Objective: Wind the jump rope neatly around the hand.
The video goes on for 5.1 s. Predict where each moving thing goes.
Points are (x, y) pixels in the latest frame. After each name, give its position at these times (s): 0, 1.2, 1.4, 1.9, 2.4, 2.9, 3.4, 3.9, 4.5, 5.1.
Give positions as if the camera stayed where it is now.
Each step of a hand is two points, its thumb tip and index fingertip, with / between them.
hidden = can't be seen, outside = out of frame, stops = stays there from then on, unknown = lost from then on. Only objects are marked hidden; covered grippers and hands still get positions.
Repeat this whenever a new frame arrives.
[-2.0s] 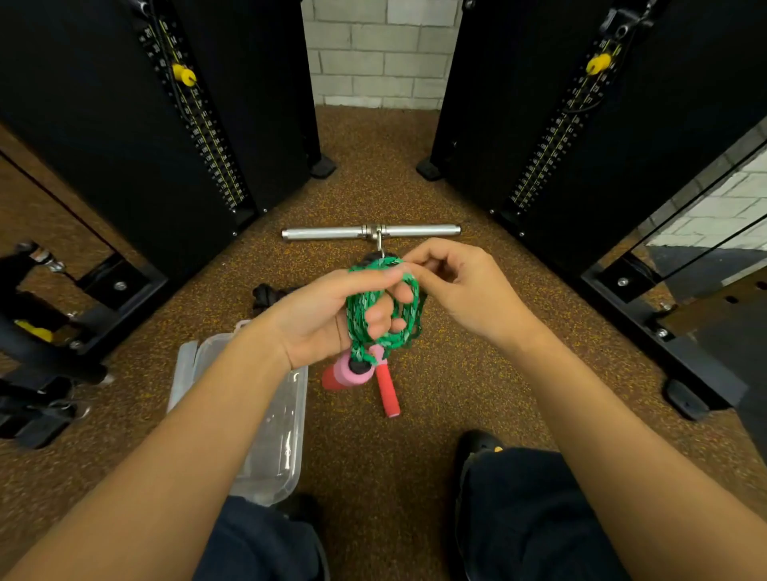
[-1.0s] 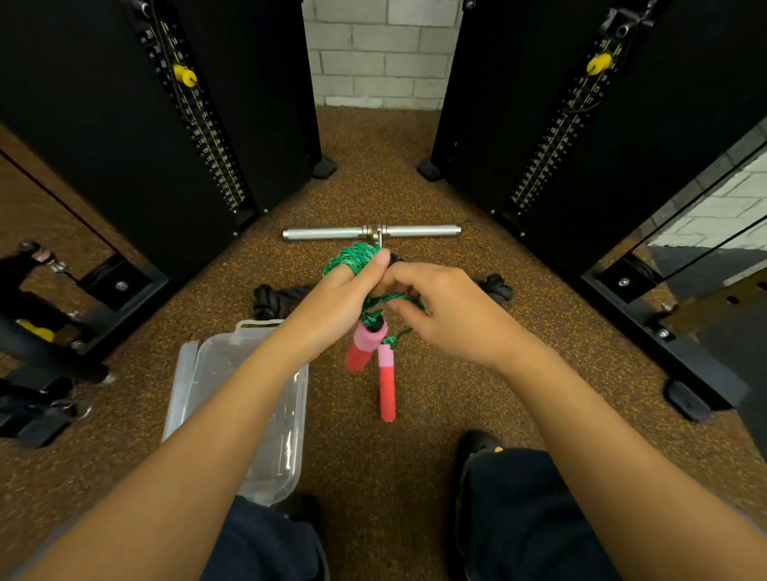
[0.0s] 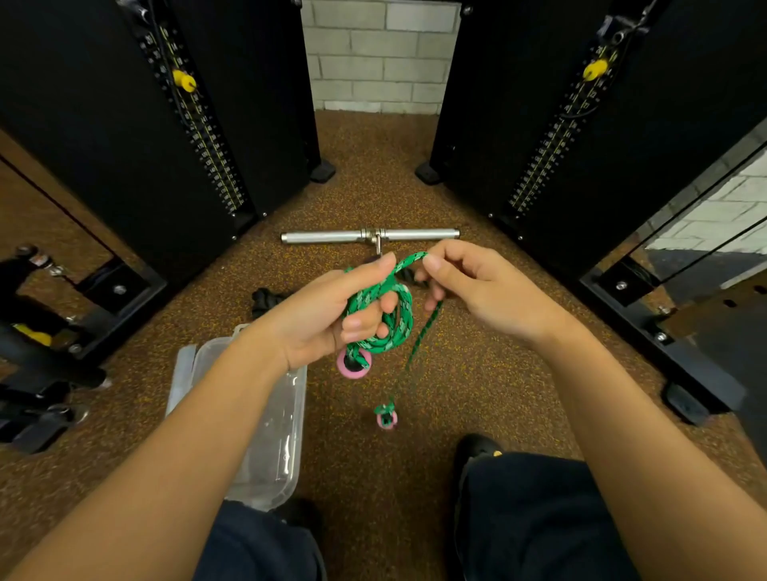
green jump rope with pink and red handles: (380, 323) (384, 330) (395, 328) (360, 293) (355, 298) (378, 317) (376, 342) (369, 337) (379, 330) (391, 319)
left hand: (396, 260)/(392, 310) (404, 255)/(406, 339) (405, 254)/(408, 311) (343, 224)/(375, 225) (380, 248)/(395, 280) (408, 269)/(393, 325) (415, 337)/(394, 364) (411, 315)/(393, 345) (380, 289)/(393, 297) (391, 317)/(389, 294)
right hand: (420, 263)/(415, 282) (394, 288)/(410, 285) (404, 262)/(413, 273) (384, 308)/(385, 314) (384, 307)/(377, 301) (385, 302)/(404, 274) (381, 347)/(348, 274) (369, 335)/(352, 286) (378, 318)/(368, 279) (383, 285)/(380, 260)

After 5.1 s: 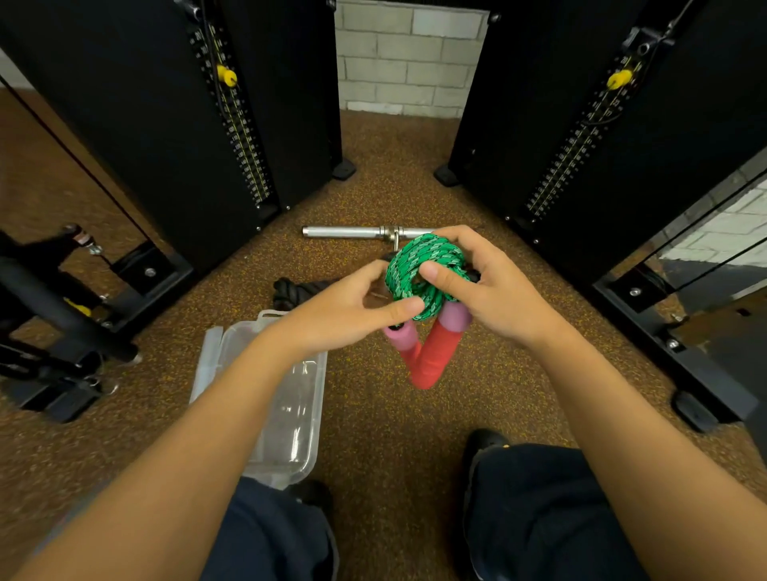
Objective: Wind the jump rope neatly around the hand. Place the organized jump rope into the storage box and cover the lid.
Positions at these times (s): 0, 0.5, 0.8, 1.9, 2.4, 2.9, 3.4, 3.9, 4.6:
green jump rope with pink and red handles: (425, 300) (368, 319) (306, 303) (165, 331) (225, 349) (265, 381) (277, 397) (280, 397) (267, 396)
left hand: (428, 296)/(423, 277) (353, 294)/(358, 256) (282, 266)/(281, 211) (238, 423)/(215, 348) (253, 409)/(228, 385) (279, 417)/(239, 387) (292, 412)/(248, 400) (273, 417)/(248, 399) (244, 395)/(253, 384)
right hand: (420, 266)/(417, 245) (362, 268)/(351, 252) (289, 248)/(283, 222) (132, 257)/(129, 239) (219, 312)/(220, 304) (261, 355)/(267, 351) (267, 377)/(284, 362) (278, 371)/(290, 358) (271, 339)/(273, 341)

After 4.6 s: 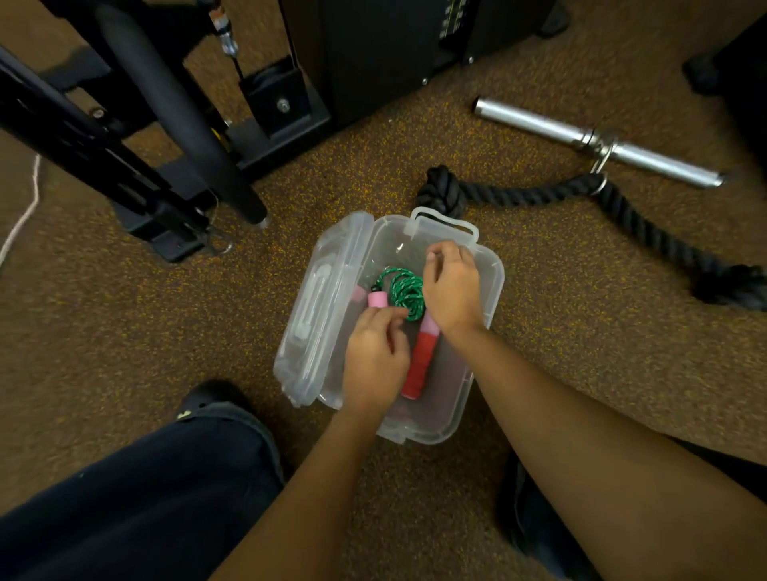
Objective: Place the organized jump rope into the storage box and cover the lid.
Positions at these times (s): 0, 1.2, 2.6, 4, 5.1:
clear plastic storage box: (413, 329) (413, 329) (412, 332) (403, 338) (404, 342)
clear plastic lid with white handle: (321, 307) (382, 317) (413, 325) (403, 334) (406, 338)
left hand: (392, 320)/(402, 309) (323, 314)/(288, 291) (339, 335)/(319, 341) (305, 313)/(292, 326) (322, 327)/(300, 324)
right hand: (434, 255)/(430, 256) (439, 316)/(440, 312) (461, 343)/(453, 350) (434, 320)/(419, 334) (491, 326)/(509, 322)

